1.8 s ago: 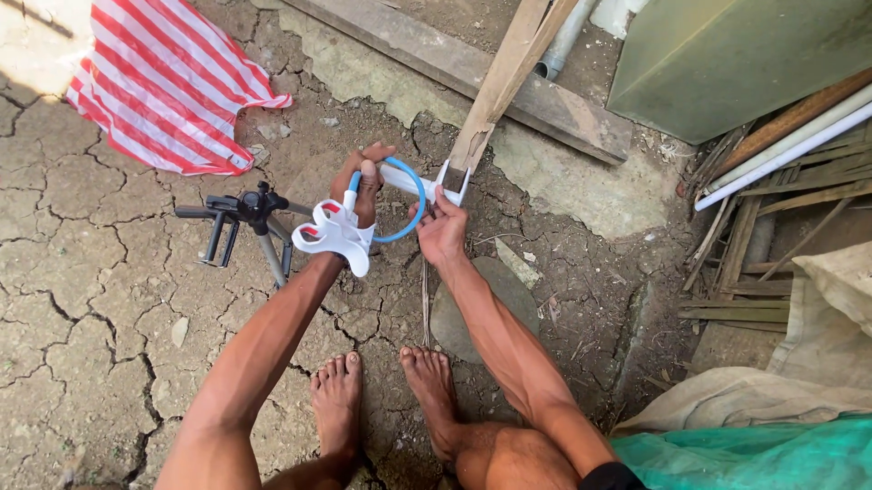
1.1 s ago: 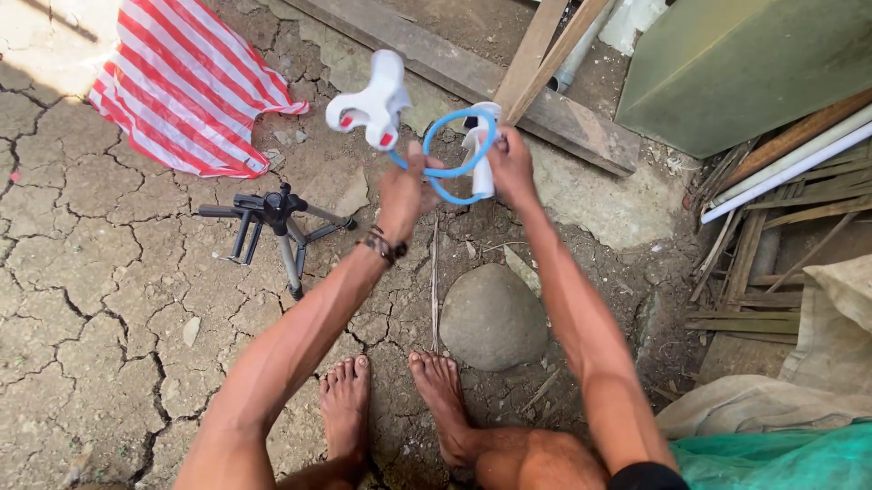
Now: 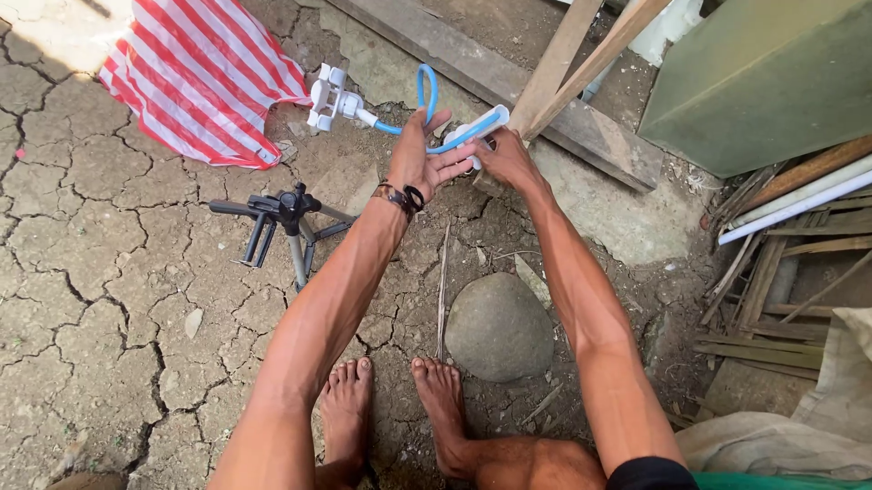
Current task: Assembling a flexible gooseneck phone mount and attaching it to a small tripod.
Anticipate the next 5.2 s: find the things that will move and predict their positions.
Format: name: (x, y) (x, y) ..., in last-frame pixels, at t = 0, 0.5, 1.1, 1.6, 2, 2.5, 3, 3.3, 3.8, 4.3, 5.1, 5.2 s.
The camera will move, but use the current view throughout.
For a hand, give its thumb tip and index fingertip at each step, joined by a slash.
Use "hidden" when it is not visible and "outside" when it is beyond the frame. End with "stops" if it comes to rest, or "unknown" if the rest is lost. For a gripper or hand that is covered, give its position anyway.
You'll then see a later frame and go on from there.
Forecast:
white and blue gooseneck phone mount: (416, 125) (417, 117) (489, 149) (483, 131) (483, 127) (493, 115) (482, 129) (476, 123) (480, 123) (481, 128) (472, 134) (471, 133)
left hand: (420, 107)/(449, 114) (422, 109)/(449, 115) (490, 129)/(492, 111) (495, 81)/(490, 80) (493, 74)/(481, 86) (516, 94)/(502, 61) (492, 86)/(495, 78) (489, 82)/(484, 83) (492, 83)/(486, 84) (497, 81)/(491, 86) (489, 88)/(480, 98) (486, 88)/(482, 94)
right hand: (472, 141)/(479, 132) (464, 141)/(475, 130) (533, 141)/(523, 131) (537, 125)/(529, 119) (513, 120)/(506, 111) (515, 107)/(497, 111) (514, 104)/(504, 102) (513, 105)/(500, 108) (516, 115)/(511, 106) (512, 112)/(499, 115) (502, 110)/(475, 110) (498, 113)/(477, 112)

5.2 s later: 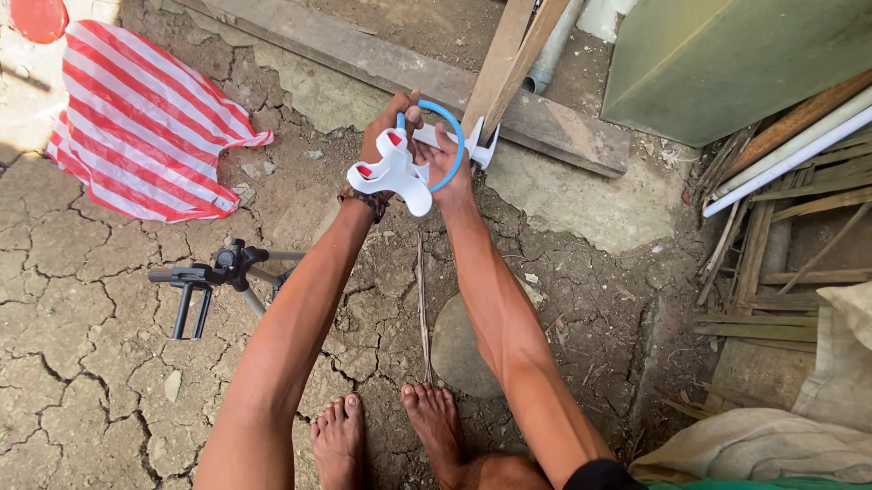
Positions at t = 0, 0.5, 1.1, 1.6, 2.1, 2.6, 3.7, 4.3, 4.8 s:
left hand: (418, 108)/(416, 113) (432, 115)/(420, 103) (427, 114)/(425, 94) (417, 117)/(416, 107) (413, 114)/(410, 118) (416, 126)/(421, 95) (416, 127)/(414, 107) (418, 121)/(419, 102) (416, 103)/(418, 93)
right hand: (445, 125)/(427, 125) (448, 119)/(425, 115) (447, 114)/(420, 123) (474, 155)/(465, 152) (441, 129)/(439, 122) (444, 138)/(434, 114) (433, 146)/(432, 118) (434, 146)/(424, 127) (435, 146)/(432, 114)

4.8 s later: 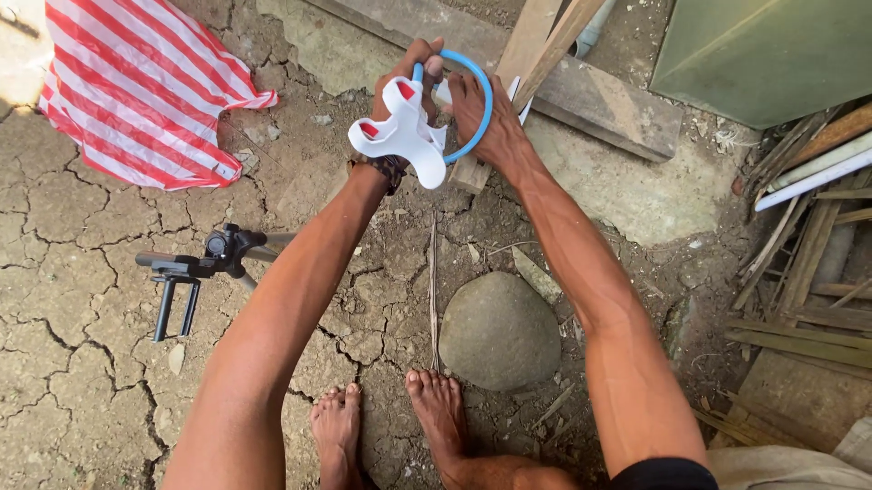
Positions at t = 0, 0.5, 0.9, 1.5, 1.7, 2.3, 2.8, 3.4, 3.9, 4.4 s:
white and blue gooseneck phone mount: (431, 112) (430, 114) (431, 117) (442, 120) (443, 116) (449, 116) (448, 118) (452, 122) (448, 126) (445, 125)
left hand: (438, 62)/(440, 50) (431, 79)/(437, 45) (437, 60)/(435, 57) (438, 85)/(438, 54) (467, 88)/(438, 56) (444, 91)/(430, 73) (451, 91)/(431, 78) (449, 91)/(436, 54) (450, 100)/(436, 62) (438, 100)/(430, 54)
right hand: (457, 113)/(456, 75) (450, 116)/(452, 72) (460, 117)/(460, 91) (451, 97)/(449, 99) (448, 109)/(443, 92) (443, 91)/(442, 100) (431, 110)/(437, 92) (434, 97)/(440, 86) (439, 112)/(444, 106) (437, 113)/(443, 105)

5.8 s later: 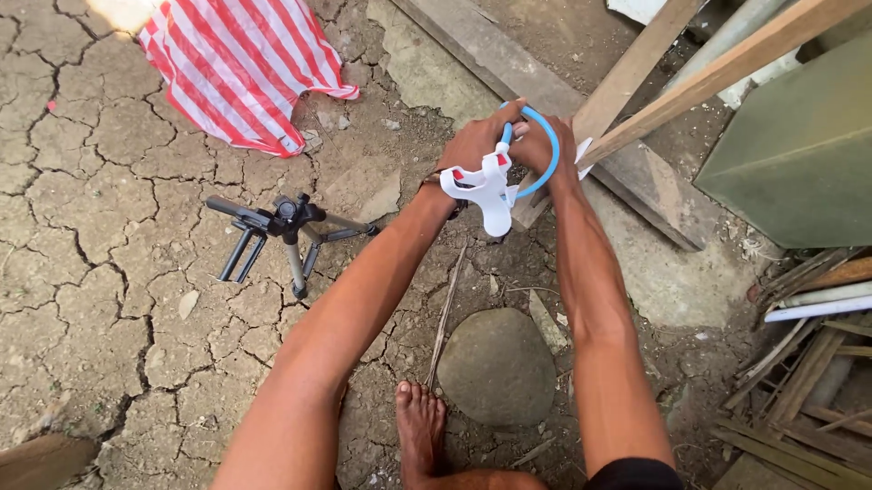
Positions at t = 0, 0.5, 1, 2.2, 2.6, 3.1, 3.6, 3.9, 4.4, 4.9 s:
white and blue gooseneck phone mount: (510, 165) (512, 164) (509, 160) (520, 166) (514, 155) (507, 148) (505, 156) (504, 158) (495, 148) (510, 159)
left hand: (510, 144)/(523, 96) (525, 135)/(524, 99) (516, 142)/(522, 101) (497, 149)/(479, 143) (452, 148)/(473, 157) (444, 157)/(460, 168) (475, 138)/(458, 141) (469, 123)/(460, 139) (442, 95)/(462, 138) (470, 156)/(463, 164)
right hand: (509, 138)/(518, 136) (507, 145)/(513, 136) (510, 141)/(525, 128) (500, 169)/(453, 180) (478, 157)/(487, 152) (443, 168)/(493, 114) (472, 195)/(486, 135) (497, 191)/(498, 123) (466, 145)/(473, 105) (462, 174)/(464, 145)

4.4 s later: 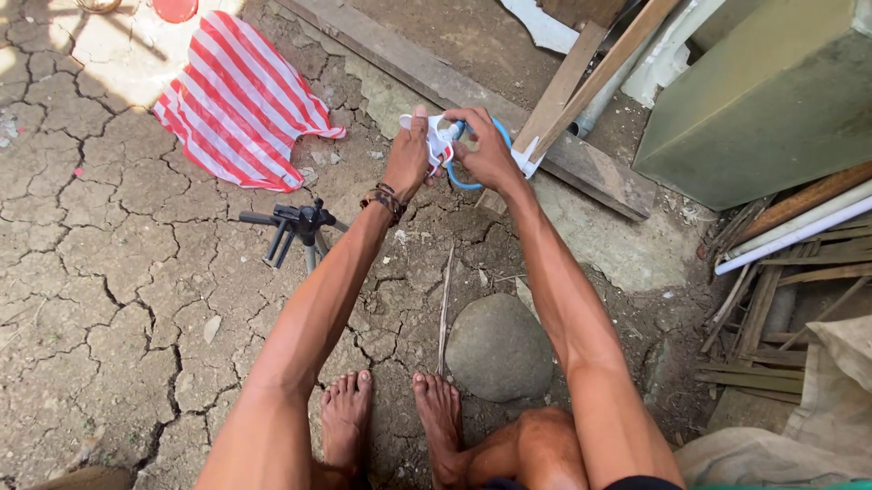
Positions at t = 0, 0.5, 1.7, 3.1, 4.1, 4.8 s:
white and blue gooseneck phone mount: (466, 147) (479, 155) (468, 159) (475, 124) (466, 132) (463, 124)
left hand: (421, 110)/(439, 145) (448, 150)/(443, 163) (466, 97)/(464, 139) (451, 141)/(447, 132) (413, 80)/(411, 105) (431, 79)/(401, 43)
right hand: (443, 148)/(444, 118) (443, 176)/(441, 155) (437, 193)/(449, 186) (445, 166)/(457, 152) (433, 117)/(419, 92) (445, 166)/(469, 118)

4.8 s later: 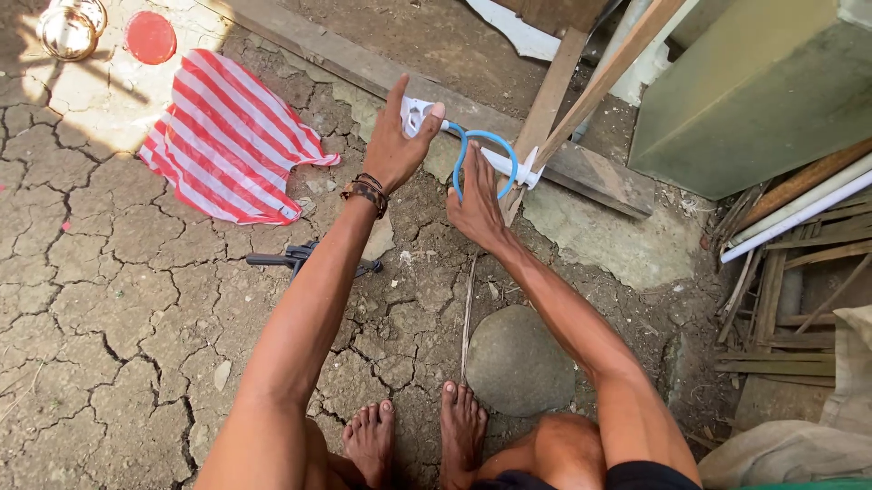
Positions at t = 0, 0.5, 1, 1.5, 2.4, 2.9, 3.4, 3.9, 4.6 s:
left hand: (440, 108)/(404, 74) (420, 119)/(393, 94) (411, 132)/(405, 121) (410, 131)/(392, 110) (421, 121)/(383, 102) (421, 118)/(388, 104) (410, 118)/(391, 112) (395, 115)/(412, 137) (396, 84)/(404, 110)
right hand: (454, 189)/(475, 140) (464, 209)/(463, 180) (461, 200)/(464, 203) (462, 203)/(462, 199) (465, 223)/(468, 184) (466, 221)/(470, 181) (423, 172)/(429, 114) (435, 170)/(413, 97) (435, 154)/(433, 79)

